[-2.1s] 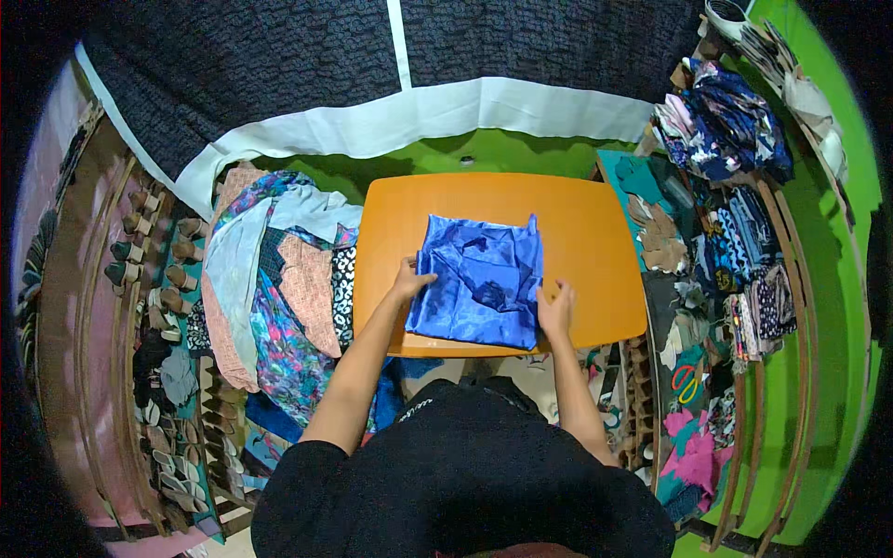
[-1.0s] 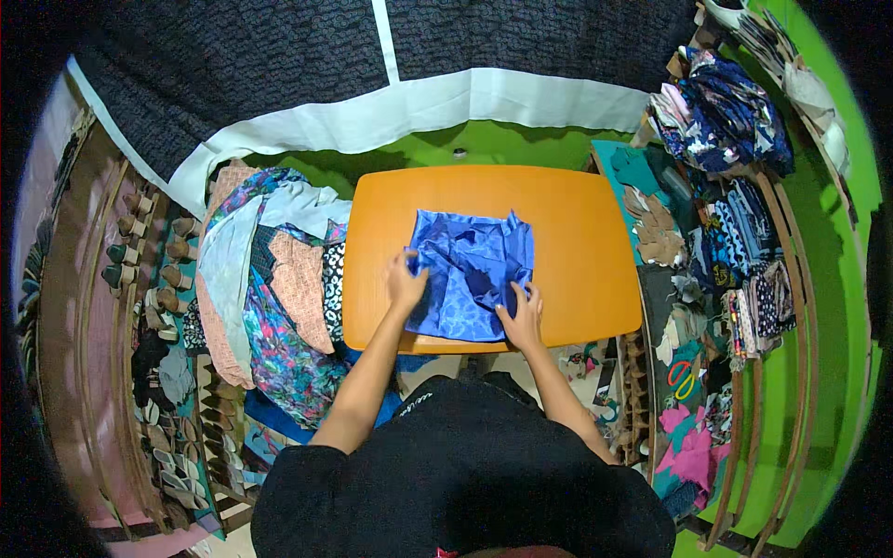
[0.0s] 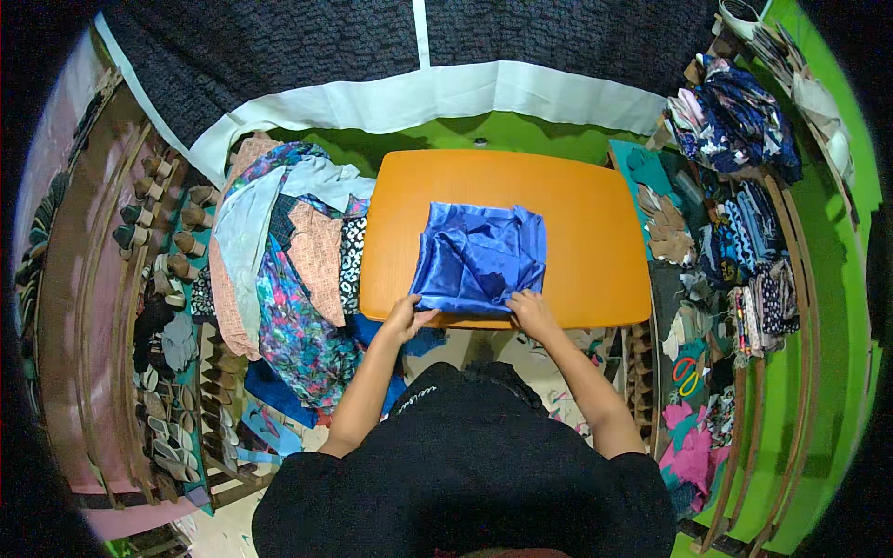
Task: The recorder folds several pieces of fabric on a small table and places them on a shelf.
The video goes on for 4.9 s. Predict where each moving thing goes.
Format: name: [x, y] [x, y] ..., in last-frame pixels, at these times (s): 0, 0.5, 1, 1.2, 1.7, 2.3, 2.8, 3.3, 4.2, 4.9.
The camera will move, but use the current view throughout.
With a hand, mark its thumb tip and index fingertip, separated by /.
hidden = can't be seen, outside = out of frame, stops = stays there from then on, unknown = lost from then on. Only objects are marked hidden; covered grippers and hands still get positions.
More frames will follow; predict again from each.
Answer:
blue satin fabric: [481, 259] [477, 256] [487, 253] [488, 252] [525, 264] [520, 270] [602, 321] [713, 404] [749, 358] [785, 275]
left hand: [420, 295]/[429, 295] [421, 258]/[422, 259] [452, 253]/[448, 255] [452, 256]/[445, 252] [537, 302]/[533, 276] [516, 259]/[515, 263] [592, 298]/[601, 306] [756, 295]/[766, 269] [768, 306]/[779, 295] [763, 309]/[775, 305]
right hand: [513, 316]/[510, 304] [522, 243]/[529, 229] [494, 293]/[488, 273] [498, 289]/[500, 264] [558, 262]/[552, 269] [531, 270]/[535, 273] [617, 334]/[599, 326] [712, 423]/[711, 412] [757, 376]/[750, 361] [785, 290]/[779, 285]

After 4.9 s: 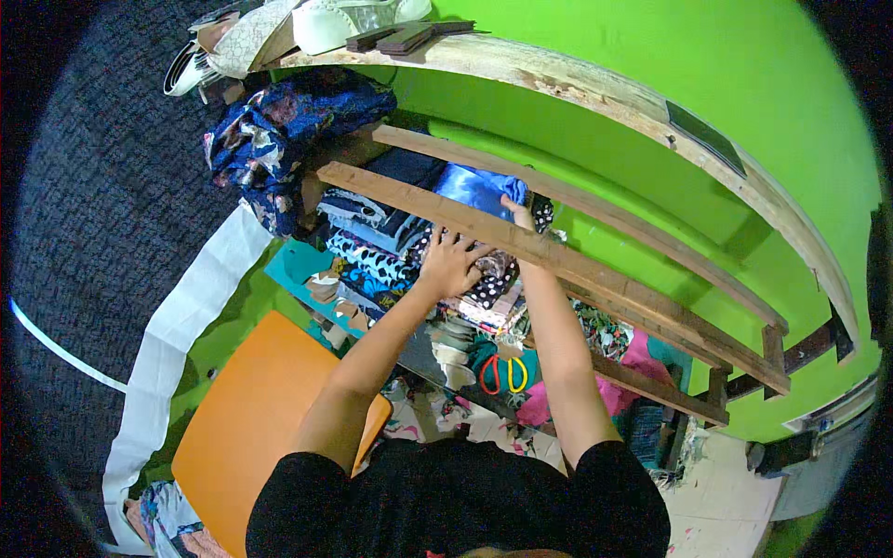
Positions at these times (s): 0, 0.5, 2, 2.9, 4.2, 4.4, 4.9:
floral fabric with pale blue reverse: [167, 523] [167, 523] [167, 523] [167, 523] outside outside [205, 547]
left hand: [479, 270]/[491, 245] [476, 263]/[482, 241] outside outside outside outside outside/[149, 548]
right hand: [495, 204]/[489, 204] [501, 190]/[515, 178] [273, 544]/[264, 538] [240, 507]/[234, 502] outside outside [186, 487]/[185, 474]

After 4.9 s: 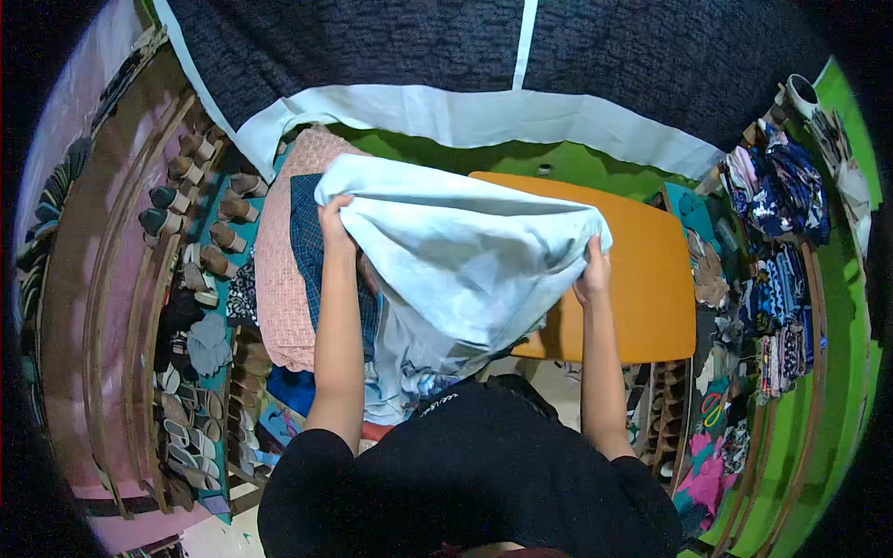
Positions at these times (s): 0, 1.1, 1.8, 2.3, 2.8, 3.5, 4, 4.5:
floral fabric with pale blue reverse: [460, 265] [518, 245] [507, 272] [510, 284] [535, 294] [547, 294] [544, 296] [539, 295]
left hand: [353, 198]/[355, 183] [472, 198]/[460, 187] [484, 360]/[468, 361] [602, 385]/[584, 359] [497, 367]/[476, 350] [506, 390]/[502, 385] [514, 391]/[509, 393] [497, 388]/[497, 376]
right hand: [597, 234]/[591, 222] [638, 195]/[630, 201] [580, 310]/[607, 296] [574, 365]/[566, 364] [640, 368]/[631, 365] [670, 378]/[667, 378] [670, 357]/[659, 355] [687, 355]/[670, 360]

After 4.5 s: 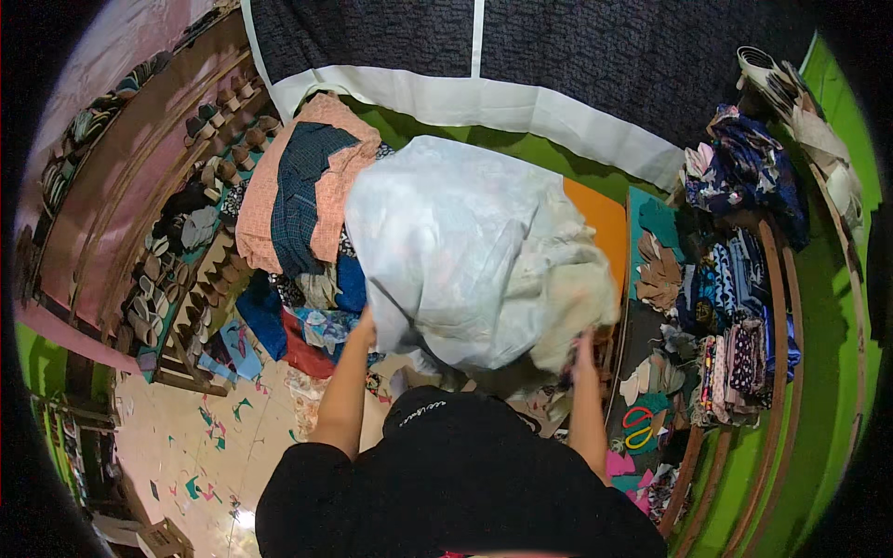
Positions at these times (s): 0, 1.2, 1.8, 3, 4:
left hand: [382, 291]/[392, 291] [379, 298]/[420, 297] [362, 286]/[394, 274] [353, 245]/[374, 240] [394, 303]/[381, 295]
right hand: [598, 332]/[581, 338] [575, 321]/[546, 307] [580, 298]/[554, 288] [535, 304]/[516, 303] [577, 271]/[570, 264]

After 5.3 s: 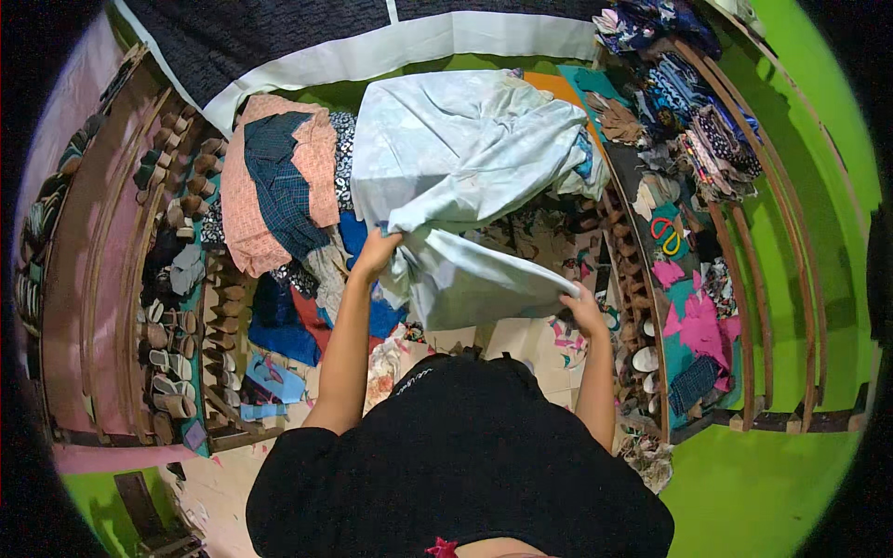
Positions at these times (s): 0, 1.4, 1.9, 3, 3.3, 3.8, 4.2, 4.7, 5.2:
floral fabric with pale blue reverse: [460, 188] [449, 221] [445, 211] [427, 187] [433, 187] [440, 186] [438, 186] [432, 180] [438, 163]
left hand: [401, 237]/[405, 234] [258, 326]/[256, 328] [286, 276]/[276, 259] [394, 235]/[390, 210] [395, 240]/[392, 218] [409, 248]/[395, 207] [409, 259]/[404, 216] [401, 244]/[403, 202] [428, 235]/[418, 189]
right hand: [560, 295]/[561, 289] [661, 263]/[658, 247] [614, 202]/[611, 193] [436, 241]/[421, 229] [457, 236]/[444, 234] [449, 244]/[438, 241] [430, 239]/[429, 234] [403, 240]/[406, 232] [420, 225]/[427, 196]

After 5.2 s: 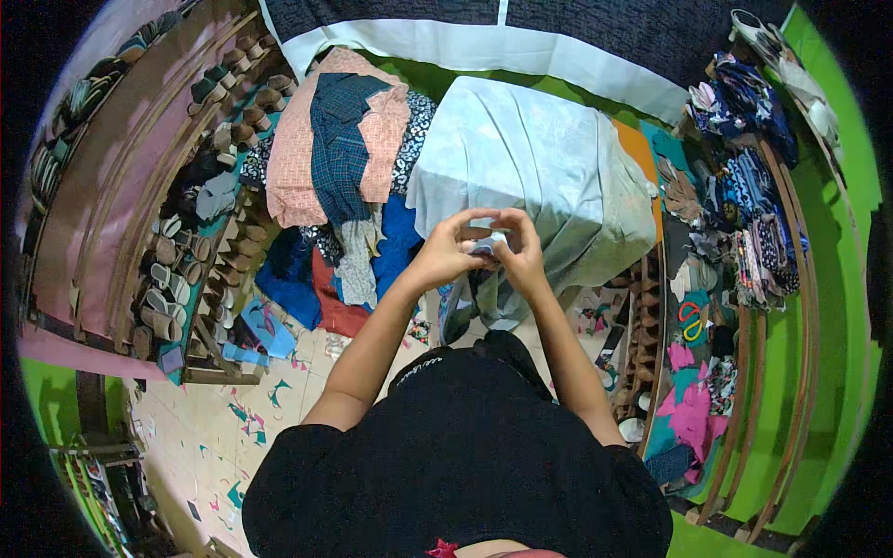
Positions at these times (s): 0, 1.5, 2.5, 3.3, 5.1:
floral fabric with pale blue reverse: [523, 193] [564, 162] [534, 170] [515, 179] [492, 47]
left hand: [490, 260]/[494, 211] [535, 197]/[529, 158] [404, 245]/[400, 230] [364, 251]/[365, 243] outside
right hand: [486, 247]/[499, 219] [530, 197]/[531, 204] [570, 90]/[566, 89] [557, 201]/[554, 186] [555, 17]/[548, 18]

